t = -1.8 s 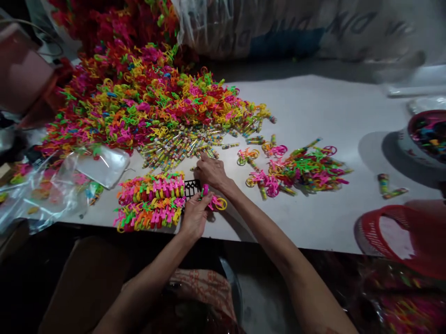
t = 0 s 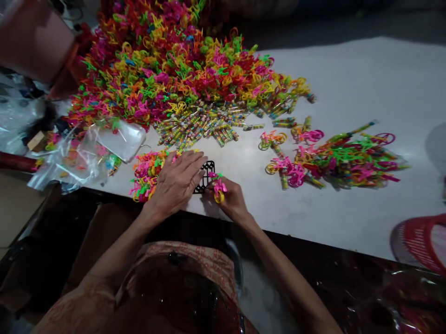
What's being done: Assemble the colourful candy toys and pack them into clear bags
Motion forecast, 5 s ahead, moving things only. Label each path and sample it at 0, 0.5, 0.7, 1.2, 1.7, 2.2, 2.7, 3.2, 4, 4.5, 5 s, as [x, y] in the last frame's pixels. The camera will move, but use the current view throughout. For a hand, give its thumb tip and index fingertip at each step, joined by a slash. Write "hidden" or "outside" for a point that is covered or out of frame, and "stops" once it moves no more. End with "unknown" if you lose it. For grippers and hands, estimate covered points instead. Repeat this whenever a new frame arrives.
pink and yellow toy bicycle: [219, 188] [210, 190] [207, 190] hidden hidden hidden hidden hidden hidden hidden hidden
orange and yellow bicycle candy toy: [272, 140] [272, 140] [272, 140] [272, 140] [270, 142] [221, 160] hidden hidden hidden hidden hidden
pink and yellow bicycle candy toy: [280, 169] [280, 169] [280, 169] [280, 169] [280, 169] [280, 169] [280, 169] [289, 154] [254, 162] [203, 180] hidden
pink and red bicycle candy toy: hidden hidden hidden hidden hidden [293, 169] [293, 169] [293, 169] [293, 169] [293, 169] [265, 153]
left hand: [204, 173]/[210, 161] [194, 173]/[205, 158] [195, 173]/[205, 159] [203, 185]/[211, 168] [202, 183]/[209, 173] [201, 180]/[205, 160] [199, 179]/[208, 156] [202, 177]/[210, 154] [202, 177]/[209, 154] [204, 178]/[209, 153] [207, 171]/[209, 152]
right hand: [208, 188]/[209, 194] [201, 185]/[203, 194] [200, 185]/[202, 194] [202, 191]/[198, 190] [281, 148]/[275, 148] [209, 164]/[212, 165] [207, 168]/[204, 163] [282, 170]/[281, 166] [240, 170]/[242, 169] [203, 189]/[199, 188] [274, 160]/[272, 161]

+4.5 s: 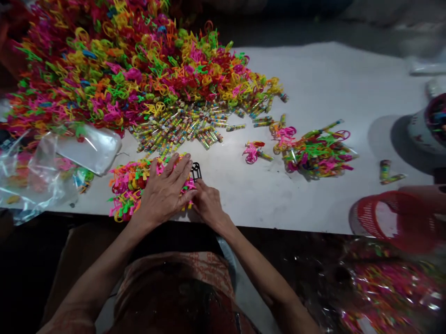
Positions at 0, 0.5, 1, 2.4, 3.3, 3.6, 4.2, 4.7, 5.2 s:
pink and red bicycle candy toy: [254, 152] [247, 157] [201, 161] hidden hidden hidden hidden hidden hidden
green and yellow bicycle candy toy: hidden hidden hidden [297, 158] [236, 173] [208, 186] [188, 201] hidden hidden
right hand: [191, 197]/[186, 196] [255, 161]/[253, 161] [191, 166]/[199, 169] [294, 159]/[291, 160] [219, 178]/[224, 179] [195, 190]/[200, 193] [204, 190]/[198, 187] [264, 139]/[263, 144] [261, 159]/[258, 160]

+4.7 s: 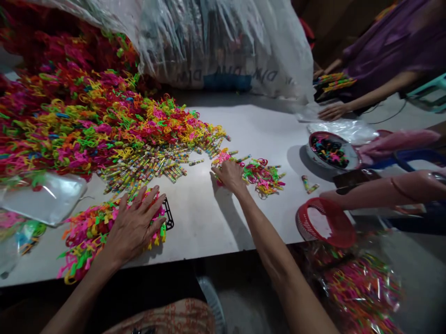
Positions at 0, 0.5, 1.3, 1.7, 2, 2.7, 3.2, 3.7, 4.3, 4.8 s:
black plastic toy rack: [117, 232] [117, 232] [117, 232] [117, 232] [117, 232] [117, 232] [117, 232] [117, 232] [116, 232] [142, 246]
pink and orange bicycle candy toy: hidden [224, 173] [188, 187] [175, 191] hidden hidden hidden hidden hidden hidden
orange and magenta bicycle candy toy: hidden [205, 168] [205, 168] [205, 168] [205, 168] [185, 198] [186, 199] [176, 216] hidden hidden
left hand: [161, 216]/[166, 198] [162, 216]/[166, 198] [163, 216]/[166, 196] [162, 215]/[166, 193] [163, 215]/[169, 196] [163, 214]/[168, 194] [163, 214]/[167, 195] [164, 214]/[168, 194] [76, 209]/[95, 204] [111, 229]/[122, 203]
right hand: [219, 169]/[220, 172] [215, 185]/[214, 186] [176, 193]/[182, 194] [162, 197]/[164, 198] [174, 197]/[168, 194] [181, 205]/[185, 203] [178, 208]/[183, 208] [169, 221]/[172, 227] [153, 244]/[163, 219] [177, 221]/[182, 202]

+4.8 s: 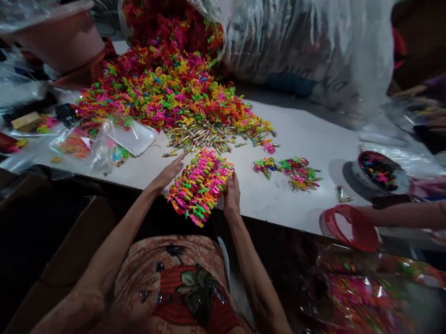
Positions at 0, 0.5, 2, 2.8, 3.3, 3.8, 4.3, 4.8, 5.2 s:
clear plastic bag: hidden hidden [81, 134] [189, 125] [219, 139] [207, 151] [211, 161] [217, 107] [202, 119]
left hand: [184, 165]/[186, 155] [182, 171]/[179, 158] [93, 117]/[101, 125] [163, 149]/[164, 152] [182, 151]/[181, 149] [212, 136]/[197, 152] [192, 130]/[188, 115] [188, 114]/[188, 118] [186, 135]/[184, 136]
right hand: [229, 177]/[230, 169] [231, 168]/[229, 162] [173, 123]/[179, 126] [228, 96]/[235, 111] [266, 106]/[261, 127] [217, 138]/[229, 135] [224, 146]/[234, 149] [250, 132]/[258, 136] [227, 130]/[232, 140]

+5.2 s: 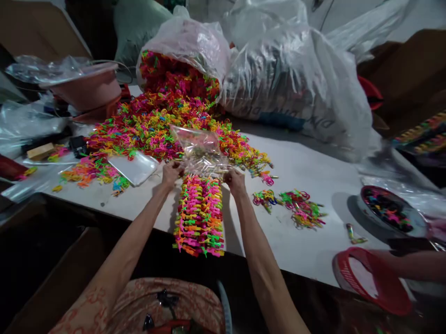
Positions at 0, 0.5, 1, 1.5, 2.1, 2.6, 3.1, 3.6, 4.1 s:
black plastic toy rack: [200, 215] [199, 228] [190, 251] [187, 267] [188, 268] [190, 256] [189, 259] [187, 265] [187, 272]
clear plastic bag: [199, 153] [199, 172] [189, 186] [189, 198] [189, 197] [189, 197] [185, 193] [186, 252] [185, 268]
left hand: [185, 166]/[182, 168] [180, 192]/[181, 195] [177, 215]/[175, 215] [179, 221]/[176, 221] [177, 229]/[175, 234] [167, 214]/[172, 214] [167, 223]/[170, 224] [138, 313]/[156, 307] [144, 301]/[155, 301]
right hand: [224, 164]/[228, 173] [227, 203]/[225, 203] [224, 230]/[221, 229] [210, 227]/[209, 227] [217, 231]/[221, 239] [220, 230]/[217, 229] [220, 232]/[216, 232] [213, 320]/[210, 314] [214, 327]/[206, 319]

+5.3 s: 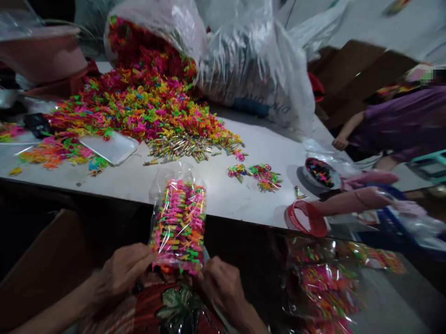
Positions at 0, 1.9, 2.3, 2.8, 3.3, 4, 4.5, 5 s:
black plastic toy rack: [180, 225] [233, 163] [232, 162] [234, 161] [232, 160] [228, 156] [234, 145] [223, 159]
clear plastic bag: [178, 219] [228, 172] [228, 172] [230, 171] [228, 169] [226, 166] [236, 151] [220, 171]
small white paper label: hidden [300, 215] [313, 216] [326, 216] [318, 219] [231, 181] hidden hidden
left hand: [145, 265]/[163, 254] [207, 188]/[207, 189] [214, 185]/[213, 187] [217, 184]/[217, 185] [220, 183]/[224, 176] [226, 176]/[230, 175] [244, 151]/[248, 152] [201, 228]/[208, 228]
right hand: [208, 268]/[205, 276] [310, 207]/[314, 207] [324, 215]/[321, 220] [339, 217]/[331, 220] [316, 210]/[317, 221] [227, 176]/[224, 176] [238, 156]/[233, 154] [217, 158]/[228, 165]

